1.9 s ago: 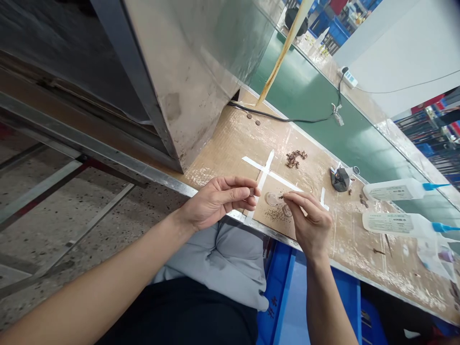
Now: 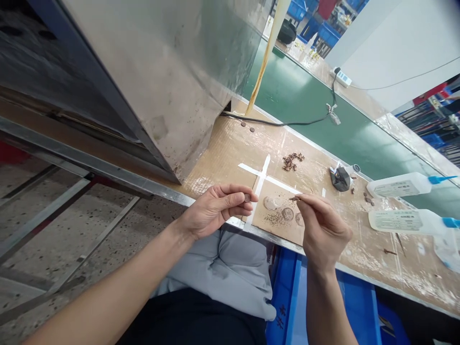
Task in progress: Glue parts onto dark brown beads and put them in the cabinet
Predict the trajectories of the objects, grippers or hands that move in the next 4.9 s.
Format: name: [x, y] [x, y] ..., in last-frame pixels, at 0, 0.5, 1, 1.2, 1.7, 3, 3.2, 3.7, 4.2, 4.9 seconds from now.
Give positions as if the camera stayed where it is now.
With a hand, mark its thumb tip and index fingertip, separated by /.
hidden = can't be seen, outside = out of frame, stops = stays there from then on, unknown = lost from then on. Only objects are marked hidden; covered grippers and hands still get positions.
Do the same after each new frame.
dark brown oval bead: [247, 197] [247, 198] [251, 198] [251, 198] [254, 200] [253, 207] [256, 203] [251, 200] stops
small copper-colored metal part: [293, 199] [265, 199] [258, 195] [257, 196] [269, 194] [278, 201] [289, 201] [283, 203] [258, 198] [258, 199]
left hand: [248, 198]/[252, 195] [247, 195]/[248, 194] [250, 195]/[251, 192] [250, 195]/[251, 193] [256, 199]/[254, 194] [260, 215]/[260, 200] [259, 206]/[260, 200] [250, 198]/[251, 197] stops
right hand: [301, 202]/[300, 199] [271, 201]/[270, 198] [262, 200]/[262, 195] [262, 201]/[263, 196] [274, 197]/[275, 193] [283, 203]/[284, 199] [294, 202]/[296, 198] [288, 204]/[289, 200] [265, 201]/[265, 196] [265, 202]/[265, 198]

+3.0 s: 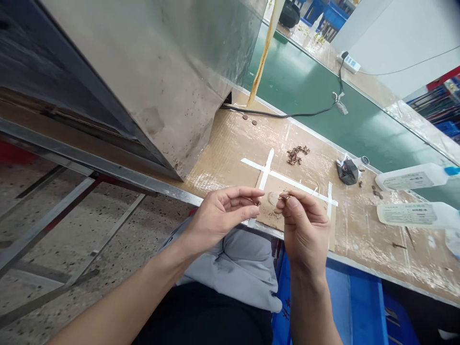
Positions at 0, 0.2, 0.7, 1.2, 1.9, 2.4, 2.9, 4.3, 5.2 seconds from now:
dark brown oval bead: [257, 203] [260, 200] [255, 196] [256, 197] [257, 197] [258, 198] [261, 198] [345, 227] [335, 258]
small copper-colored metal part: [284, 196] [295, 197] [289, 199] [263, 194] [263, 195] [264, 196] [265, 197] [348, 229] [341, 258]
left hand: [265, 211]/[265, 196] [264, 203]/[265, 196] [255, 194]/[255, 193] [256, 194]/[256, 193] [256, 194]/[256, 192] [259, 194]/[258, 193] [262, 195]/[259, 194] [264, 187]/[264, 188] [319, 270]/[314, 267]
right hand: [288, 198]/[290, 194] [301, 198]/[302, 193] [294, 200]/[295, 196] [270, 197]/[270, 192] [270, 198]/[270, 194] [269, 200]/[270, 196] [272, 201]/[270, 196] [355, 232]/[349, 228] [345, 264]/[346, 262]

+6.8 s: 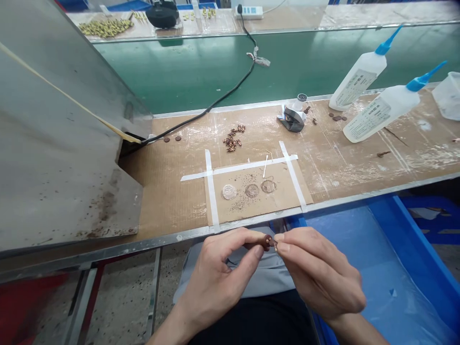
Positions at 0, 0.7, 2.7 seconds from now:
dark brown oval bead: [267, 241] [338, 227] hidden
small copper-colored metal part: [275, 243] [345, 229] hidden
left hand: [262, 248]/[273, 249] [249, 242]/[251, 231] [238, 247]/[237, 244]
right hand: [286, 250]/[280, 249] [348, 232]/[347, 228] [400, 190]/[389, 194]

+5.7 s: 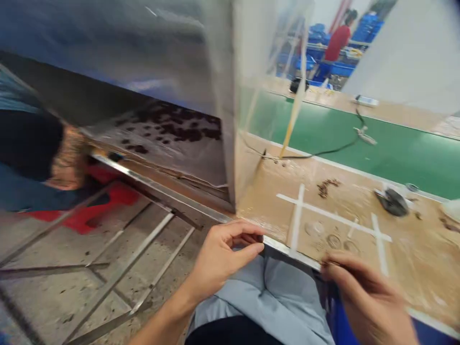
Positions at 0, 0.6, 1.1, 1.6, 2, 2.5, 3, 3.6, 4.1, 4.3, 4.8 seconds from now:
dark brown oval bead: hidden [299, 251] [307, 255] [308, 247] [291, 222] [289, 222] [290, 223] [291, 222] [290, 221] [291, 222] [299, 225]
small copper-colored metal part: hidden [300, 253] [310, 257] [316, 253] [337, 228] [322, 224] [321, 225] [323, 225] [323, 221] [322, 222] [332, 227]
left hand: [265, 250]/[267, 241] [297, 254]/[306, 247] [311, 266]/[311, 252] [304, 254]/[306, 245] [295, 228]/[293, 219] [292, 226]/[293, 219] [291, 224]/[295, 220] [293, 225]/[294, 219] [293, 224]/[293, 218] [293, 224]/[293, 218] [300, 225]/[300, 222]
right hand: [335, 275]/[336, 265] [305, 251]/[302, 248] [315, 253]/[309, 252] [322, 252]/[316, 252] [344, 230]/[344, 227] [333, 226]/[324, 225] [333, 226]/[323, 227] [335, 227]/[324, 228] [335, 223]/[325, 223] [334, 223]/[322, 224] [341, 230]/[340, 227]

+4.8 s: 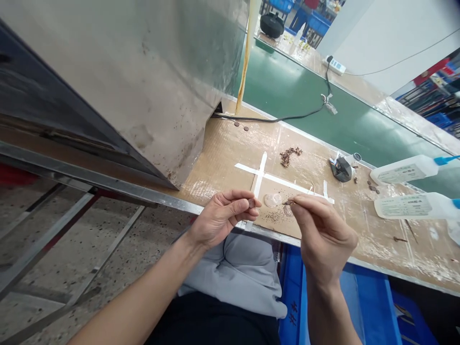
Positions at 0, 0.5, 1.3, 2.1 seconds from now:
small copper-colored metal part: [287, 203] [261, 201] stops
right hand: [295, 206]/[295, 203] [269, 204]/[266, 201] [266, 204]/[263, 200] [267, 207]/[260, 205]

